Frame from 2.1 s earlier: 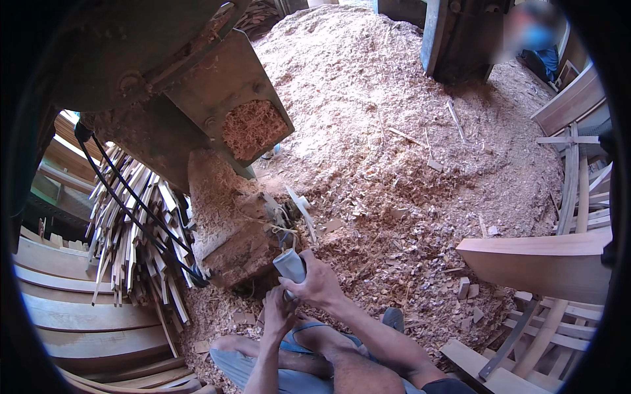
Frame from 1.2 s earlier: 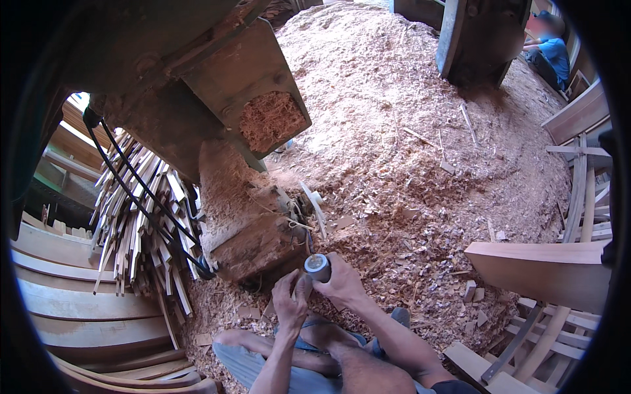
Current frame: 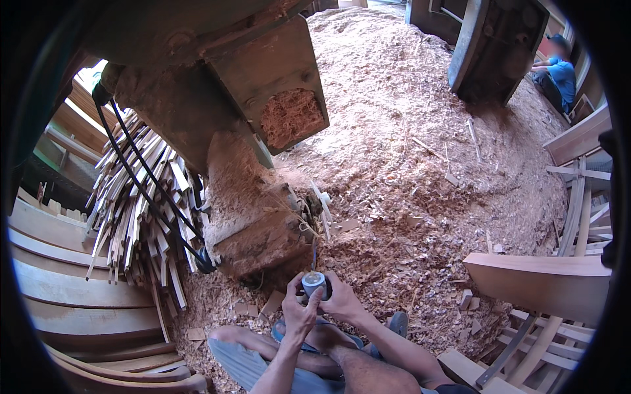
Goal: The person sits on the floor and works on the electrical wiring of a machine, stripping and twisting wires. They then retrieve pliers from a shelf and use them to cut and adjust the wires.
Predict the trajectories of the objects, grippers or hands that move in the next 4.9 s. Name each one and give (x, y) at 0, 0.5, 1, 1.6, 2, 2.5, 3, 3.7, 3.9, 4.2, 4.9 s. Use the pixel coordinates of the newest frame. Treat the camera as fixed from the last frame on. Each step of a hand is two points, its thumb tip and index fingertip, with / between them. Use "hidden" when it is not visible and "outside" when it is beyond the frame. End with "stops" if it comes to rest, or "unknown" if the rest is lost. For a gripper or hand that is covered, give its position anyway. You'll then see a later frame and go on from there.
gray-blue cylindrical capacitor: (314, 287) (303, 284) (301, 283) (304, 285) (303, 284) (300, 290) (305, 285) stops
thin electrical wires: (314, 254) (314, 254) (314, 254) (312, 243) (296, 240) (288, 246) (296, 247) (313, 229) stops
right hand: (310, 298)/(323, 279) (307, 298)/(314, 278) (328, 270)/(329, 259) (318, 235)/(321, 233) (294, 246)/(300, 246) (282, 256)/(288, 257) (297, 242)/(306, 249) (319, 199)/(324, 209) (320, 203)/(323, 212) (315, 208)/(322, 214) (324, 220)/(326, 218)

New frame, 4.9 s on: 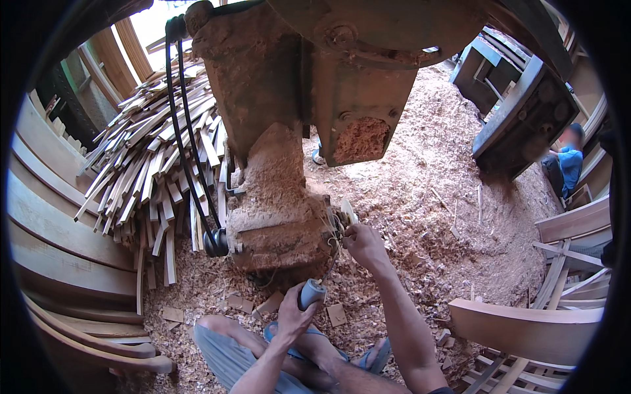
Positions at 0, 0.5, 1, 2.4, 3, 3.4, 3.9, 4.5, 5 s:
gray-blue cylindrical capacitor: (312, 294) (311, 294) hidden (316, 284) stops
thin electrical wires: (337, 242) (338, 245) (338, 247) (335, 258) stops
right hand: (346, 237)/(347, 236) (340, 245)/(344, 244) (343, 240)/(344, 248) (338, 256)/(340, 261) (336, 255)/(338, 257) stops

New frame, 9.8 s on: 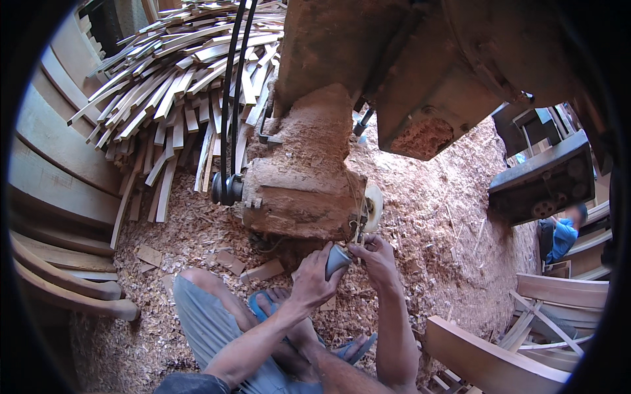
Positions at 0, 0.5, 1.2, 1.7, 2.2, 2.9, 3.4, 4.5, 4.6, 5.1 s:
thin electrical wires: (354, 241) (352, 241) (351, 241) (347, 242) (349, 244) (342, 244) (339, 239) stops
left hand: (344, 271)/(329, 241) (340, 268)/(326, 239) (342, 269)/(321, 253) (335, 268)/(319, 247) (330, 268)/(314, 246) (324, 269)/(310, 247) (323, 271)/(311, 248) (323, 272)/(311, 247) stops
right hand: (351, 245)/(357, 239) (348, 244)/(354, 237) (348, 243)/(352, 241) (355, 245)/(355, 246) (354, 248)/(354, 243) (343, 247)/(344, 245) (339, 239)/(336, 250) (339, 242)/(339, 255) stops

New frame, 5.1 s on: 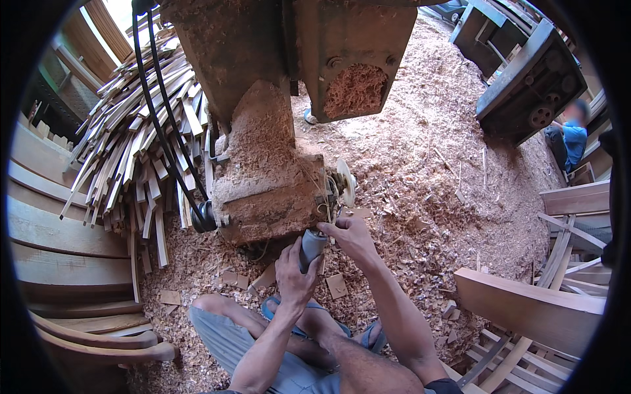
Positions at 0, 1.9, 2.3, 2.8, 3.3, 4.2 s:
gray-blue cylindrical capacitor: (313, 247) (302, 319) (302, 319) hidden hidden hidden

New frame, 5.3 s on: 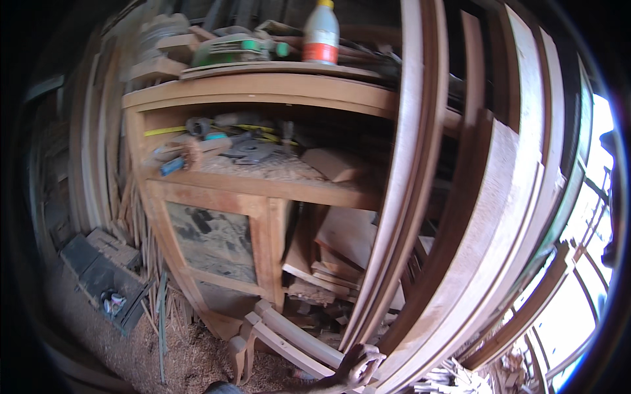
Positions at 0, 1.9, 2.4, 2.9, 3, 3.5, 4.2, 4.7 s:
pliers with black and orange handles: hidden hidden hidden (502, 319) (511, 329) (506, 371) outside outside
right hand: outside (463, 316)/(462, 316) (467, 308)/(468, 308) (510, 330)/(512, 328) (516, 341)/(519, 341) outside outside unknown

